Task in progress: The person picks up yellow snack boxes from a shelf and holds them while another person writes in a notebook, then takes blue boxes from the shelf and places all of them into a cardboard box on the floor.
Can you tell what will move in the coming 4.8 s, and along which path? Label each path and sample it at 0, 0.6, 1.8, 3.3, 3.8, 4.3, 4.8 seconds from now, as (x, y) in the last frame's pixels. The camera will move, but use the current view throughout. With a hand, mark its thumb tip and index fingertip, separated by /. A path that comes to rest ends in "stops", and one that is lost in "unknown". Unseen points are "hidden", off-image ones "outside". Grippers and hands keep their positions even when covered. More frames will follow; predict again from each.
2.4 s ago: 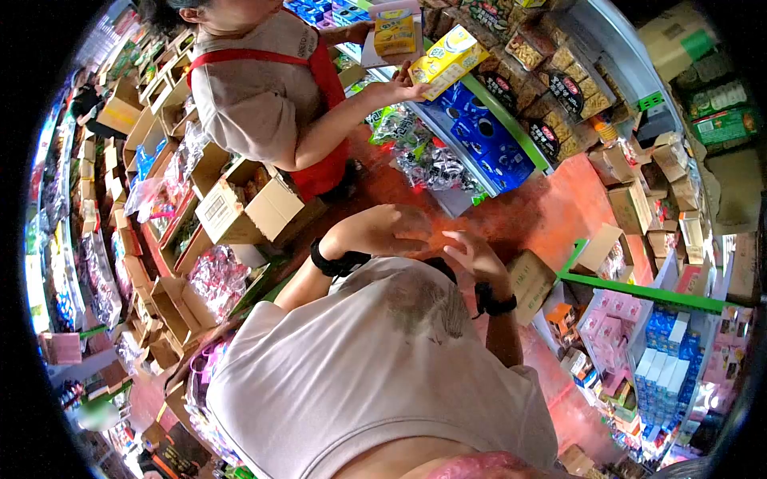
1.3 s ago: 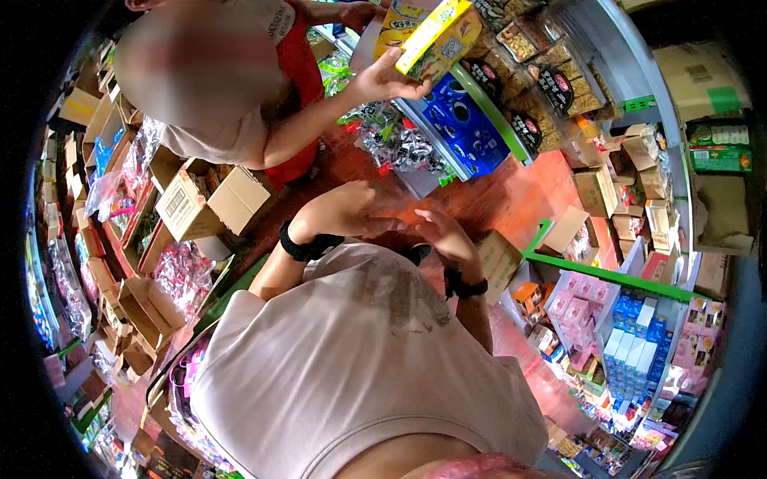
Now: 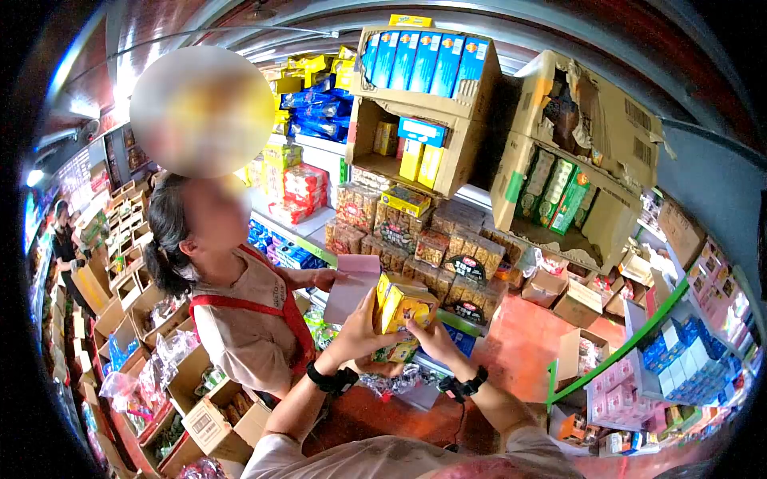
stack of yellow snack boxes: (403, 314) (360, 320) (300, 342) (266, 324) (355, 349) (388, 340) (407, 342)
yellow SpongeBob snack box: (410, 20) (410, 20) hidden outside (458, 84) (492, 175) (495, 210)
left hand: (403, 332)/(384, 283) (378, 346)/(330, 302) (297, 383)/(272, 313) (265, 360)/(252, 304) (346, 377)/(337, 307) (386, 353)/(379, 307) (405, 348)/(402, 310)
right hand: (407, 319)/(409, 306) (466, 182)/(473, 119) (400, 135)/(382, 110) (399, 12)/outside (440, 154)/(496, 72) (470, 234)/(537, 180) (469, 267)/(541, 217)

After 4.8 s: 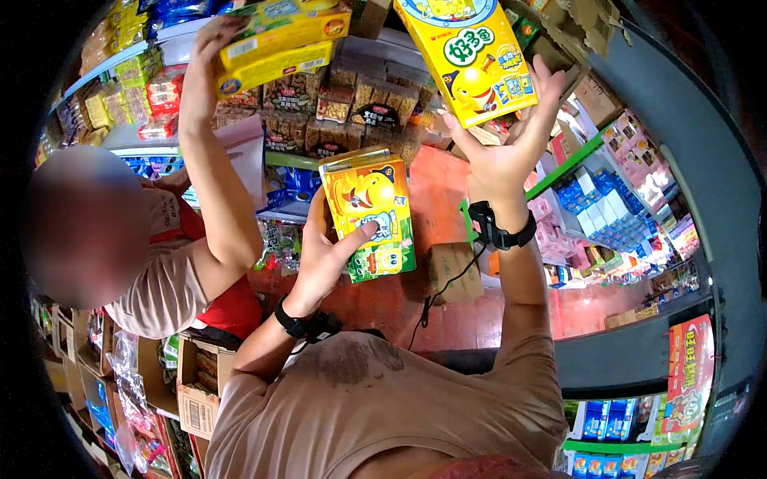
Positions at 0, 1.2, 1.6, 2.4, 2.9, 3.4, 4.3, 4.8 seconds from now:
stack of yellow snack boxes: (369, 216) (342, 199) (345, 193) (313, 185) (305, 191) (321, 192) (338, 194) (338, 198)
yellow SpongeBob snack box: (470, 50) (388, 132) (390, 152) (358, 172) (348, 179) (379, 175) (419, 176) (409, 180)
left hand: (373, 224)/(347, 179) (334, 190)/(335, 182) (331, 188)/(336, 180) (329, 190)/(300, 184) (315, 193)/(303, 187) (316, 192)/(306, 185) (322, 199)/(329, 187) (292, 202)/(327, 181)
right hand: (442, 113)/(542, 68) (386, 193)/(457, 131) (394, 203)/(449, 145) (348, 231)/(399, 172) (359, 226)/(391, 179) (413, 200)/(416, 179) (432, 199)/(422, 182) (422, 204)/(411, 189)

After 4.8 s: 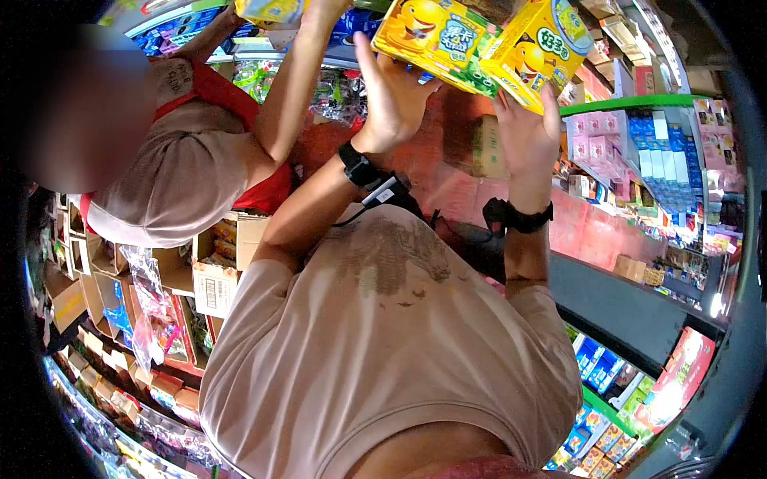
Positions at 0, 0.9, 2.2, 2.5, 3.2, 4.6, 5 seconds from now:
stack of yellow snack boxes: (437, 42) (457, 51) (441, 182) (479, 132) (387, 73) (402, 109) (390, 111)
yellow SpongeBob snack box: (539, 50) (559, 73) (479, 85) (460, 71) (442, 71) (444, 82) (429, 88)
left hand: (369, 36)/(419, 19) (414, 47)/(420, 29) (440, 66)/(464, 98) (436, 113)/(483, 115) (412, 77)/(360, 57) (397, 92)/(372, 72) (382, 95)/(363, 76)
right hand: (552, 86)/(537, 62) (582, 106)/(562, 75) (477, 198)/(468, 184) (538, 214)/(537, 186) (472, 105)/(464, 86) (463, 102)/(458, 80) (459, 116)/(449, 92)

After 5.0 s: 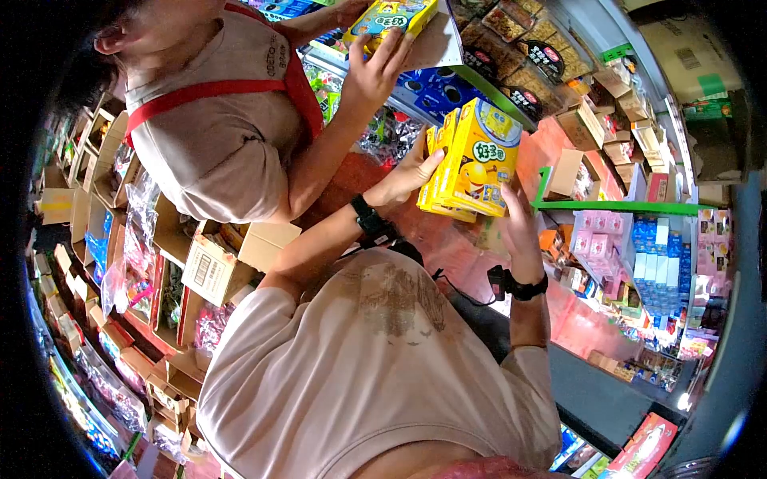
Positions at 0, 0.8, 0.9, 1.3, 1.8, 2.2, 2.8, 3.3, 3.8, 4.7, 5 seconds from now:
stack of yellow snack boxes: (443, 165) (421, 185) (419, 185) (420, 184) (414, 187) (409, 184) (410, 182) (411, 186) (413, 189) (416, 194) (416, 194)
yellow SpongeBob snack box: (482, 156) (459, 177) (459, 178) (459, 178) (455, 180) (449, 177) (451, 173) (453, 182) (456, 183) (459, 185) (461, 187)
yellow and blue snack box: (391, 24) (391, 24) (391, 24) (391, 24) (391, 24) (391, 24) (391, 24) (391, 24) (391, 24) (424, 51) (406, 63)
left hand: (443, 149)/(426, 125) (413, 168)/(415, 136) unknown
right hand: (501, 187)/(497, 164) (506, 152)/(489, 130) (503, 154)/(486, 131) (503, 154)/(486, 135) (501, 144)/(480, 127) (516, 122)/(484, 109) (466, 48)/(471, 10) (462, 40)/(459, 13) (467, 38)/(459, 24) (478, 19)/(466, 17) (458, 33)/(450, 27)

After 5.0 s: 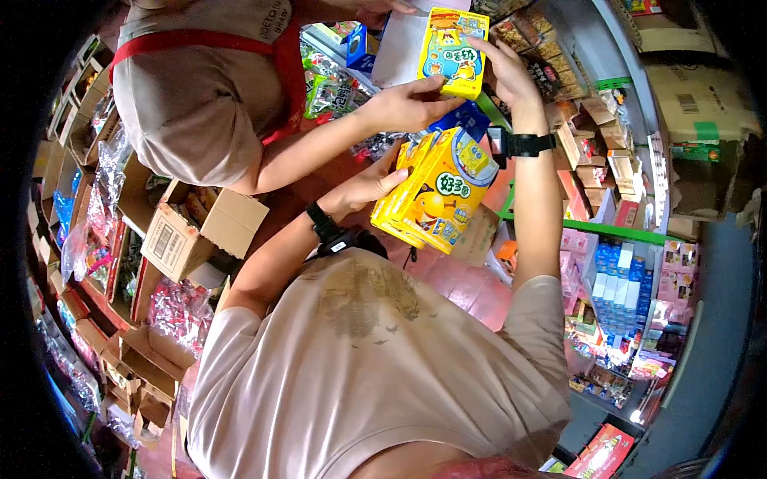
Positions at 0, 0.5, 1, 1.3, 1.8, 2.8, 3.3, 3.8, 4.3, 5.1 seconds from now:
stack of yellow snack boxes: (395, 189) (397, 190) (397, 190) (397, 190) (397, 189) (399, 183) (396, 183) (406, 178) (405, 188) (408, 185)
yellow and blue snack box: (454, 53) (469, 52) (476, 63) (487, 61) (502, 65) (526, 130) (547, 138) (572, 149) (538, 62) (581, 96)
right hand: (471, 38)/(463, 30) (486, 46)/(479, 39) (495, 48)/(485, 38) (509, 43)/(494, 34) (512, 39)/(489, 28) (519, 40)/(497, 30) (532, 47)/(505, 33) (561, 51)/(520, 28) (543, 53)/(515, 39) (548, 63)/(523, 45)

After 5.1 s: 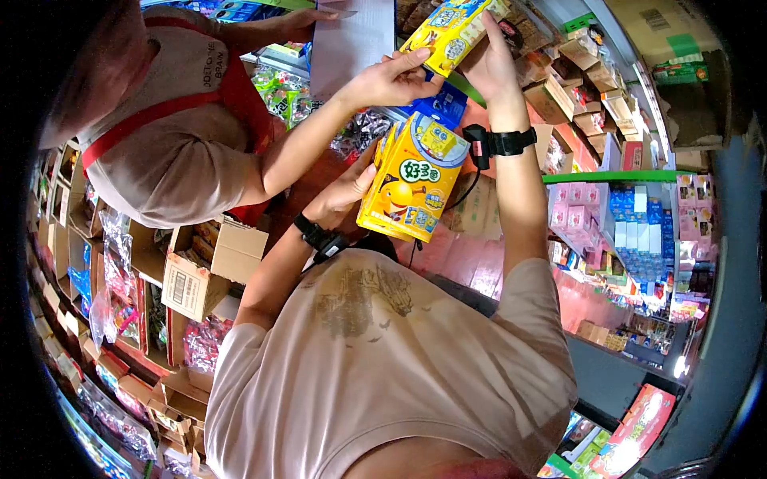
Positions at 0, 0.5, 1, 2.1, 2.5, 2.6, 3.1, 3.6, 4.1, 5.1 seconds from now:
stack of yellow snack boxes: (381, 180) (380, 180) (380, 181) (375, 179) (375, 175) (376, 177) (377, 172) (381, 172) (394, 140) (366, 177)
yellow SpongeBob snack box: (417, 176) (413, 182) (410, 187) (406, 187) (406, 185) (407, 185) (409, 178) (413, 177) (425, 147) (396, 181)
yellow and blue snack box: (453, 31) (467, 37) (466, 39) (456, 56) (451, 56) (450, 56) (442, 30) outside outside (395, 0)
right hand: (485, 12)/(455, 2) (500, 19)/(475, 8) (501, 25)/(478, 8) (455, 104)/outside (440, 105)/outside (440, 106)/(489, 0) (433, 80)/outside (414, 35)/outside (417, 12)/outside (402, 31)/outside

